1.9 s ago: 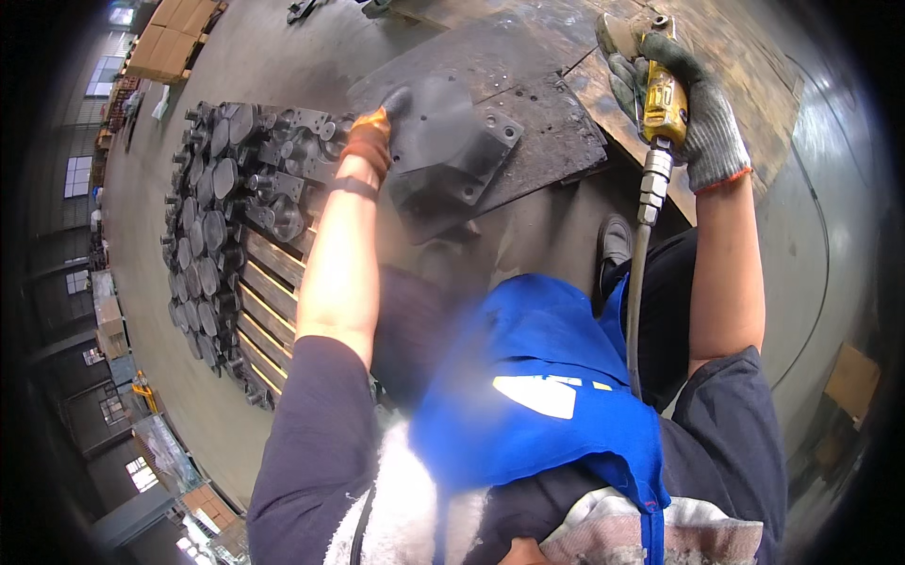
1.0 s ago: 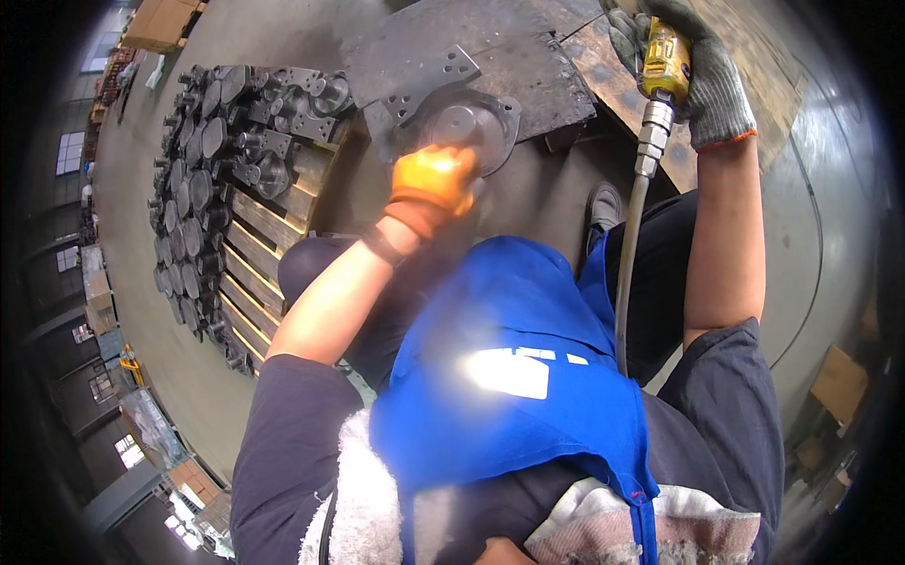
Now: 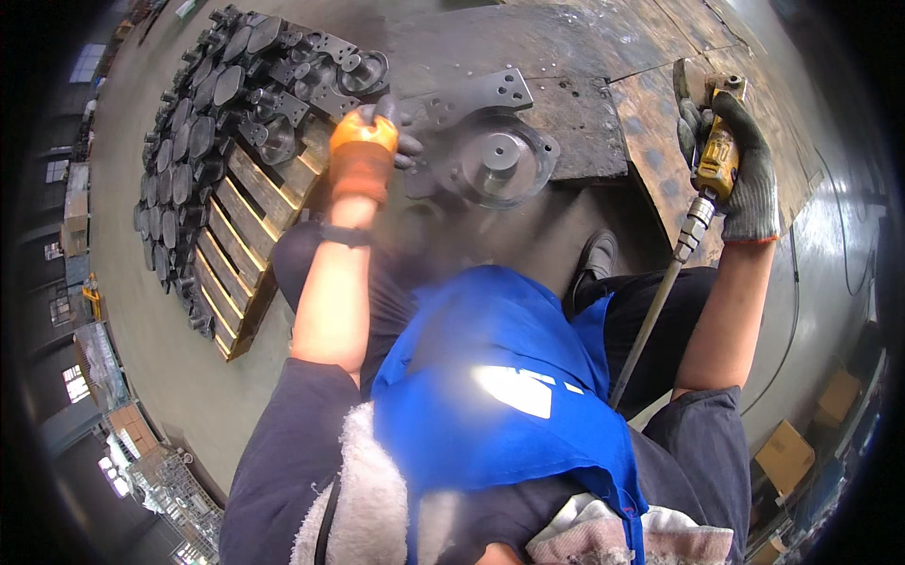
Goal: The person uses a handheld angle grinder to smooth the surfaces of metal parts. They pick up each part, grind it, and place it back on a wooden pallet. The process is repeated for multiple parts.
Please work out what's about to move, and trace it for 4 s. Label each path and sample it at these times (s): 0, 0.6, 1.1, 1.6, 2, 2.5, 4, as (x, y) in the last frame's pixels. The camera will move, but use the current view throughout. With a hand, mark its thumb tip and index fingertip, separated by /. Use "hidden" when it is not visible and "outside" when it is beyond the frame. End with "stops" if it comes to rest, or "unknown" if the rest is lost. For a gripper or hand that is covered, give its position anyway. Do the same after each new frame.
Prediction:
yellow pneumatic angle grinder: (718, 138) (729, 140) (784, 184) (816, 220) (807, 210) (671, 146) (586, 124)
dark metal casting with drilled flange: (478, 141) (488, 135) (608, 183) (660, 74) (627, 64) stops
left hand: (397, 98)/(400, 116) (515, 159)/(489, 130) (642, 197)/(631, 172) (680, 90)/(670, 72) outside (279, 238)/(272, 240) (413, 329)/(412, 330)
right hand: (728, 103)/(707, 100) (730, 103)/(719, 98) (799, 152)/(784, 143) (830, 203)/(815, 196) (821, 187)/(806, 173) (671, 102)/(653, 99) (565, 111)/(564, 104)

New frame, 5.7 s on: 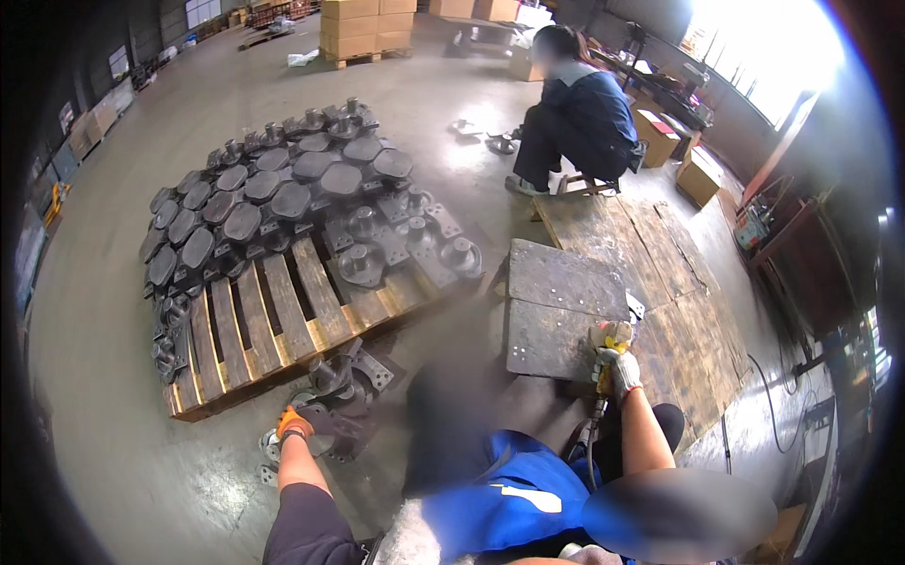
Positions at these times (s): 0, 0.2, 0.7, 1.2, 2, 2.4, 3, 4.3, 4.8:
yellow pneumatic angle grinder: (611, 353) (611, 354) (606, 355) (605, 355) (691, 355) (681, 350) (672, 334) (659, 324) (641, 338)
dark metal casting with drilled flange: (331, 428) (328, 435) (374, 446) (366, 440) (348, 426) (484, 265) (544, 305) (553, 301) (551, 306)
left hand: (309, 430)/(285, 408) (314, 431)/(293, 410) (373, 446)/(360, 436) (368, 450)/(358, 449) (343, 405)/(320, 406) (486, 270)/(467, 243) (554, 263)/(551, 255) (526, 272)/(515, 272) (535, 276)/(524, 277)
right hand: (600, 353)/(600, 354) (601, 350)/(603, 352) (598, 346)/(598, 350) (598, 345)/(593, 346) (686, 348)/(677, 342) (680, 341)/(672, 334) (672, 325)/(662, 321) (657, 317)/(648, 317) (639, 331)/(632, 330)

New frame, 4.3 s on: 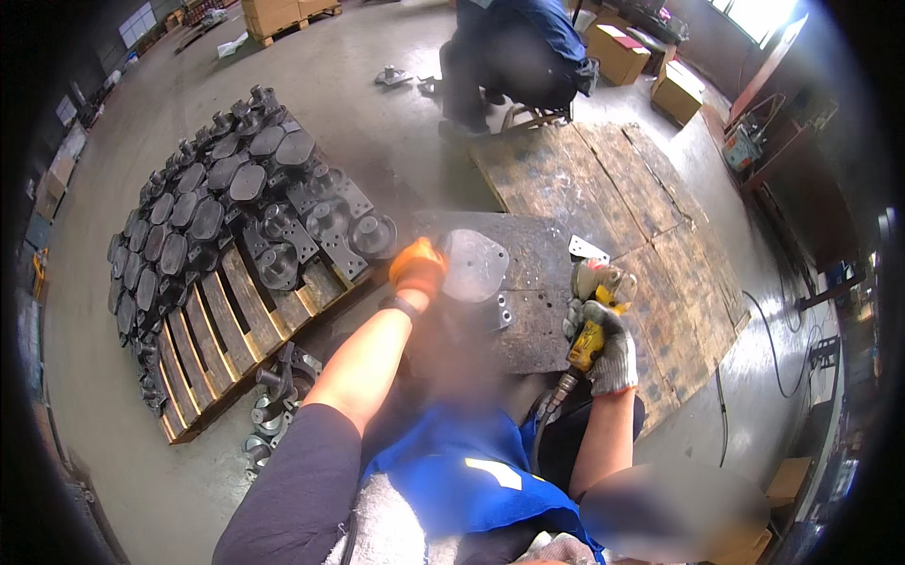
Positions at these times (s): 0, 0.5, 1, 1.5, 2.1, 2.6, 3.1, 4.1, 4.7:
yellow pneumatic angle grinder: (597, 315) (575, 328) (614, 321) (557, 310) (567, 314) (569, 302) (561, 307) stops
left hand: (434, 250)/(424, 250) (447, 252)/(437, 253) (456, 250)/(442, 246) (401, 220)/(390, 219) (418, 217)/(398, 224) (456, 240)/(445, 243) (478, 238)/(461, 239) (467, 243)/(452, 240) (478, 240)/(458, 242)
right hand: (591, 307)/(583, 304) (573, 321)/(566, 317) (639, 310)/(623, 273) (559, 289)/(554, 277) (557, 298)/(559, 291) (556, 293)/(555, 296) (545, 299)/(545, 307) (544, 311)/(559, 317) (545, 305)/(560, 316)

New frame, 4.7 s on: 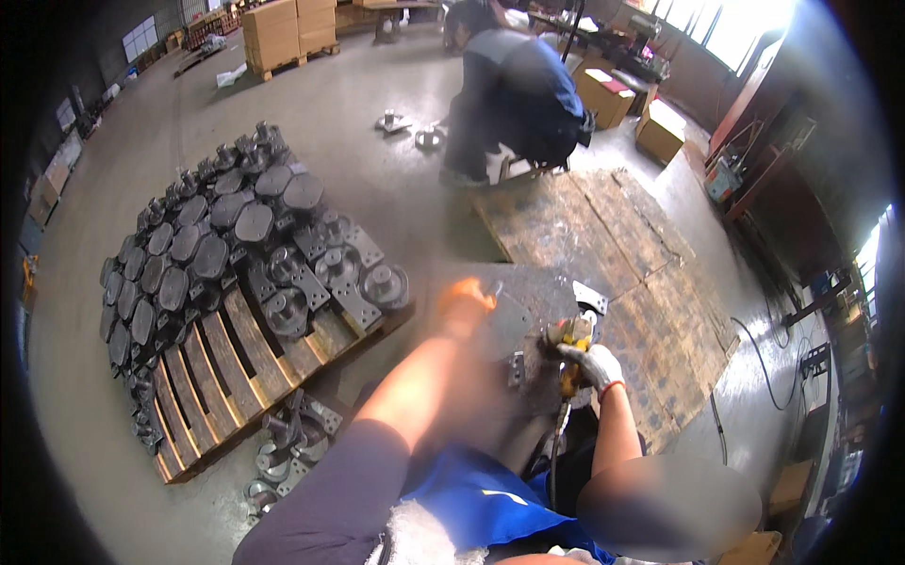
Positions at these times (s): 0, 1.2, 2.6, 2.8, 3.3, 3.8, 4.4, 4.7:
left hand: (495, 291)/(474, 292) (472, 257)/(454, 265) (488, 278)/(474, 270) (480, 260)/(469, 258) (449, 269)/(440, 243) (495, 322)/(473, 301) (484, 307)/(463, 283) (457, 281)/(441, 242)
right hand: (560, 349)/(572, 358) (561, 342)/(559, 346) (556, 347)/(555, 352) (603, 327)/(608, 324) (727, 564)/(754, 543) unknown

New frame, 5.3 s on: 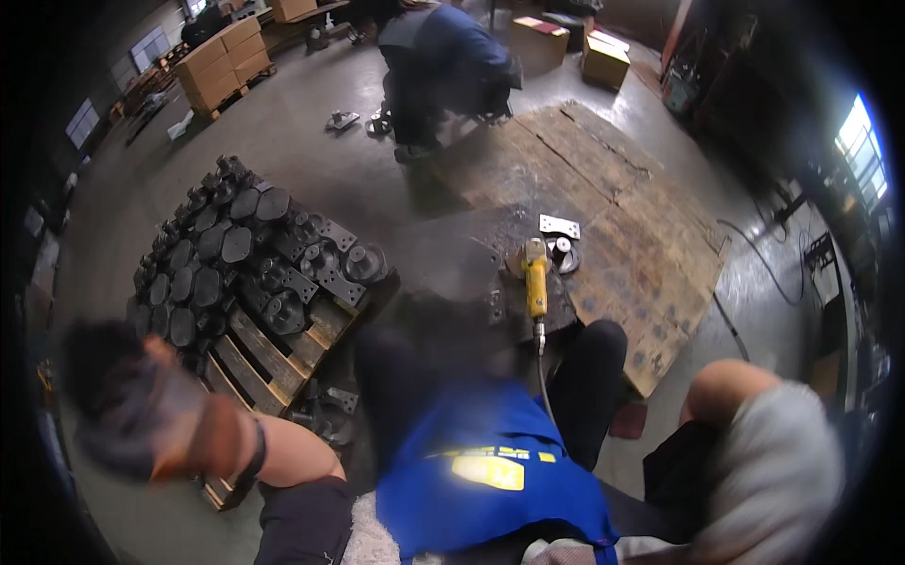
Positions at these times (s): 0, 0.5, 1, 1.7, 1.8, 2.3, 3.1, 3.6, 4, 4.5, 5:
yellow pneumatic angle grinder: (536, 275) (536, 275) (535, 277) (538, 278) (541, 281) (541, 279) (539, 280) (538, 278) (539, 280) (542, 275) (573, 267)
left hand: (107, 354)/(118, 272) (371, 195)/(393, 191) (403, 228)/(405, 228) (436, 224)/(431, 216) (441, 222)/(436, 214) (432, 214)/(434, 211) (448, 227)/(435, 207) (420, 205)/(430, 205) (414, 207)/(437, 213) (370, 212)/(394, 213) (370, 208)/(392, 211)
right hand: (605, 481)/(608, 422) (541, 269)/(571, 278) (517, 286)/(531, 292) (525, 282)/(533, 283) (530, 282)/(534, 285) (531, 283)/(534, 287) (528, 279)/(528, 283) (525, 278)/(521, 280) (525, 277)/(522, 281) (535, 268)/(527, 275) (570, 262)/(560, 261)

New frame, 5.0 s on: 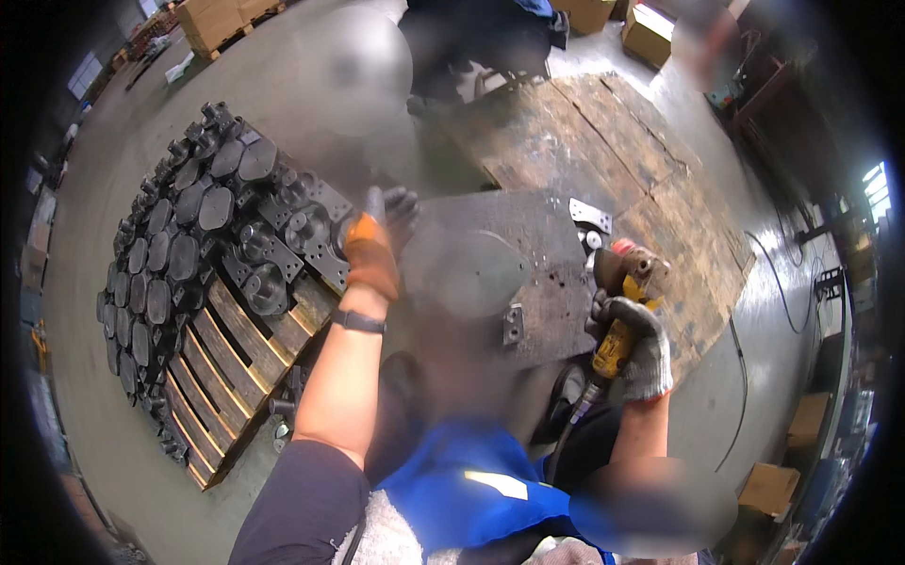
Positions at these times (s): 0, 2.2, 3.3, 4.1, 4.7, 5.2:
yellow pneumatic angle grinder: (628, 311) (579, 327) (589, 308) (580, 339) (573, 317) (577, 302)
left hand: (368, 184)/(398, 188) (580, 375)/(584, 347) (578, 346)/(585, 329) (573, 372)/(592, 335) (550, 378)/(576, 326) (587, 343)/(595, 305)
right hand: (624, 301)/(609, 293) (574, 336)/(557, 328) (566, 335)/(555, 323) (557, 362)/(551, 344) (559, 334)/(553, 324) (565, 312)/(552, 307)

